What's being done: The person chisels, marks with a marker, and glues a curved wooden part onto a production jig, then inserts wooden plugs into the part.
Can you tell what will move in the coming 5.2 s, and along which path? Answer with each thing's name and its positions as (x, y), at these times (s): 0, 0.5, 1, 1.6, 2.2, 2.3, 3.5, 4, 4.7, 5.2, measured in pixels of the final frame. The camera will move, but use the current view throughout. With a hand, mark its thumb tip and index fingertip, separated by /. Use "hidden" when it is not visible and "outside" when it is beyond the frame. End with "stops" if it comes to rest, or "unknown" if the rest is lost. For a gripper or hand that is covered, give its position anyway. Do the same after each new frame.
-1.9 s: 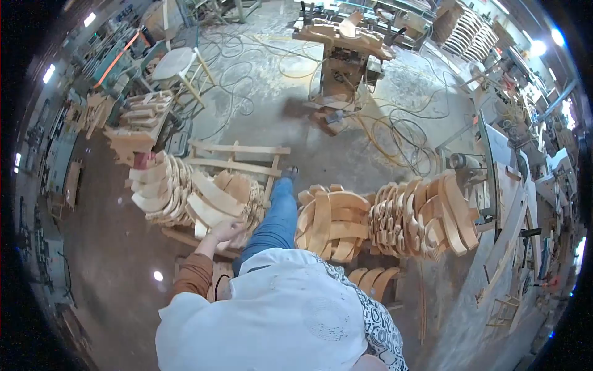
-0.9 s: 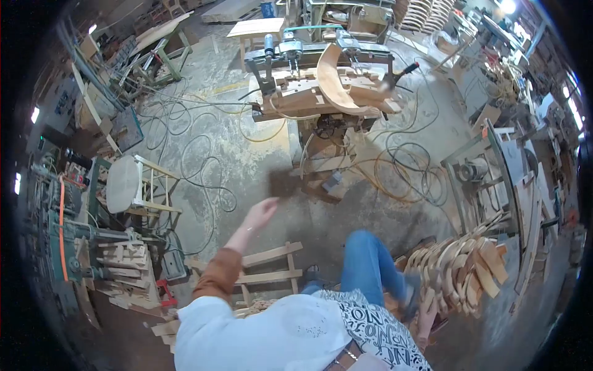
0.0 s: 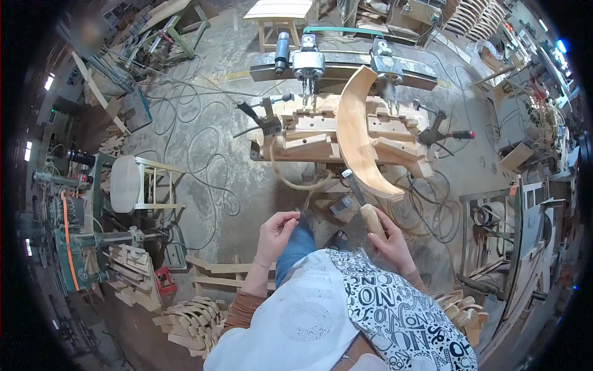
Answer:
wooden-handled chisel: (365, 208) (339, 156) (351, 159) (370, 169) (371, 171) (370, 171) (370, 171) (371, 169) (371, 171) (364, 171)
left hand: (293, 221)/(296, 215) (295, 129)/(297, 117) (314, 122)/(299, 116) (308, 116)/(298, 113) (305, 113)/(303, 111) stops
right hand: (370, 236)/(373, 209) (335, 181)/(347, 162) (350, 185)/(359, 167) (371, 195)/(378, 174) (373, 197)/(379, 176) (372, 197)/(379, 176) (373, 195)/(380, 173) (374, 193)/(380, 171) (374, 195)/(380, 174) (367, 197)/(373, 176)

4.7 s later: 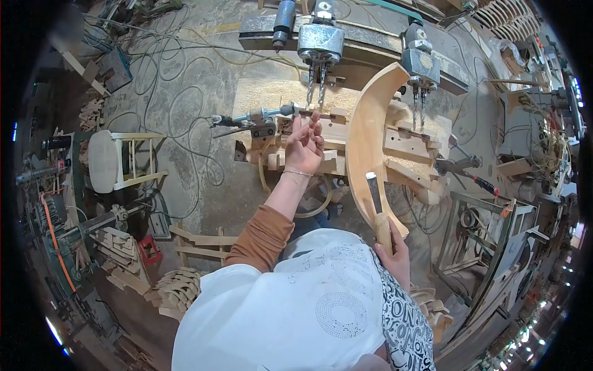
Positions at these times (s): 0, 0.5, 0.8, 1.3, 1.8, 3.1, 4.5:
wooden-handled chisel: (380, 214) (371, 213) (374, 216) (383, 222) (366, 207) (320, 141) (341, 147)
left hand: (307, 126)/(300, 113) (306, 127)/(302, 113) (318, 133)/(317, 118) (326, 127)/(329, 118) (323, 163)/(327, 151) (299, 140)/(300, 127) (307, 139)/(310, 130)
right hand: (377, 247)/(389, 219) (369, 247)/(380, 220) (370, 250)/(383, 222) (377, 255)/(390, 228) (369, 242)/(378, 212) (329, 162)/(327, 149) (345, 173)/(347, 158)

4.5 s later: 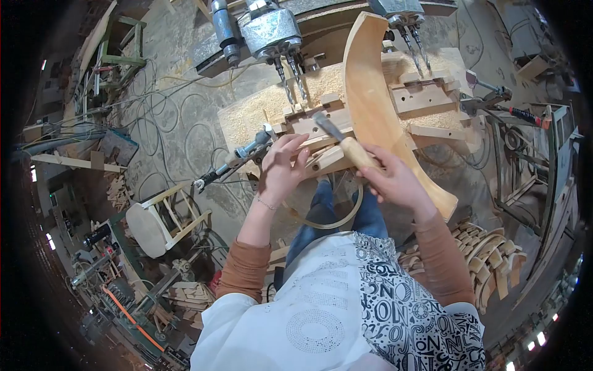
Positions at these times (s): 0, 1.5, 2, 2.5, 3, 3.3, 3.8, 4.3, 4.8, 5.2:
wooden-handled chisel: (346, 142) (360, 123) (359, 122) (358, 126) (362, 126) (360, 129) (357, 131) (343, 133) stops
thin wood veneer strip: hidden hidden hidden hidden (311, 110) (311, 112) (307, 123) (305, 120) stops
left hand: (305, 149)/(305, 136) (328, 140)/(323, 118) (316, 121)/(314, 108) (319, 110)/(314, 111) (316, 108)/(310, 111) (309, 117)/(304, 122) (299, 126)/(293, 131) (303, 125)/(297, 130) (304, 125)/(299, 131) (304, 120)/(302, 127)
right hand: (361, 172)/(358, 150) (386, 141)/(377, 122) (386, 144)/(375, 119) (388, 153)/(373, 122) (390, 151)/(376, 122) (384, 155)/(376, 127) (381, 158)/(375, 129) (367, 159)/(359, 132) stops

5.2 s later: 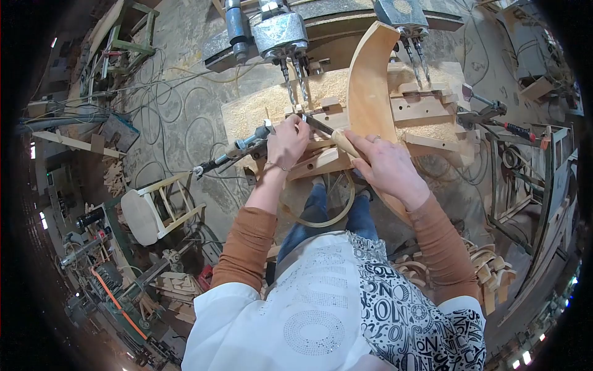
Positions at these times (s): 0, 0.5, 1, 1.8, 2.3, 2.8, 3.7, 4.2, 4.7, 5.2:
wooden-handled chisel: (335, 134) (334, 136) (336, 135) (328, 129) (327, 127) (326, 122) (325, 119) (328, 122) (326, 119) (330, 122)
thin wood veneer strip: (303, 120) (301, 118) (306, 140) (323, 143) (324, 140) (326, 140) (330, 140) (333, 142) (331, 140) (334, 145)
left hand: (303, 120)/(301, 127) (298, 120)/(295, 128) (302, 148)/(297, 155) (318, 159)/(313, 161) (319, 158)/(314, 160) (321, 157)/(316, 158) stops
right hand: (359, 161)/(352, 132) (358, 161)/(352, 133) (359, 157)/(353, 132) (352, 143)/(343, 128) (354, 142)/(344, 129) (354, 131)/(341, 119) (354, 126)/(341, 113) (356, 129)/(341, 113) (354, 125)/(340, 112) (354, 129)/(340, 117)

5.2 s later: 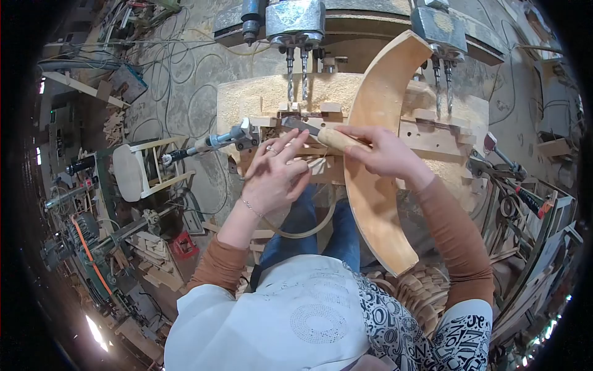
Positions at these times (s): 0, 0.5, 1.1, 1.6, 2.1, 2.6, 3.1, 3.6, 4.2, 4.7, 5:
wooden-handled chisel: (322, 134) (323, 130) (319, 128) (322, 129) (322, 128) (312, 124) (320, 129) (313, 142) (318, 136) (338, 131) (335, 131)
left hand: (306, 173)/(298, 174) (306, 175)/(299, 175) (306, 176)/(302, 173) (309, 178)/(304, 175) (304, 180)/(296, 181) (304, 180)/(300, 180) (301, 180)/(296, 180) (299, 183)/(296, 180) (299, 184)/(294, 183) (298, 184)/(290, 187) (296, 185)/(287, 189)
right hand: (346, 150)/(336, 130) (352, 149)/(342, 126) (351, 144)/(338, 121) (349, 144)/(335, 123) (352, 147)/(341, 122) (341, 139)/(330, 117) (350, 145)/(337, 124) (347, 145)/(330, 123) (345, 146)/(335, 129) (366, 145)/(357, 129) (362, 147)/(355, 130)

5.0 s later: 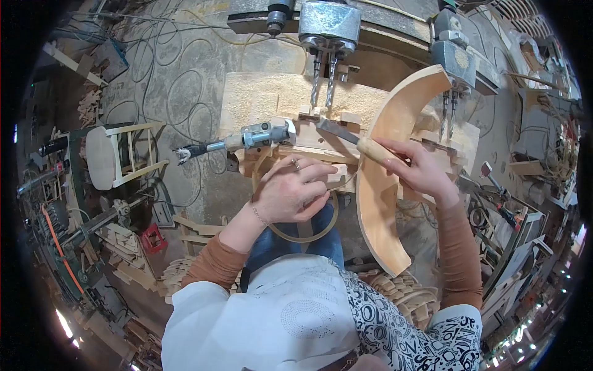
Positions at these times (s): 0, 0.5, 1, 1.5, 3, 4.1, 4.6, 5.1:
wooden-handled chisel: (360, 144) (359, 141) (361, 141) (358, 138) (345, 138) (345, 136) (370, 151) (347, 137)
right hand: (387, 163)/(377, 145) (386, 158)/(376, 140) (384, 157)/(375, 139) (386, 154)/(375, 136) (374, 153)/(362, 137) (371, 148)/(359, 137) (395, 167)/(386, 144) (375, 147)/(363, 136)

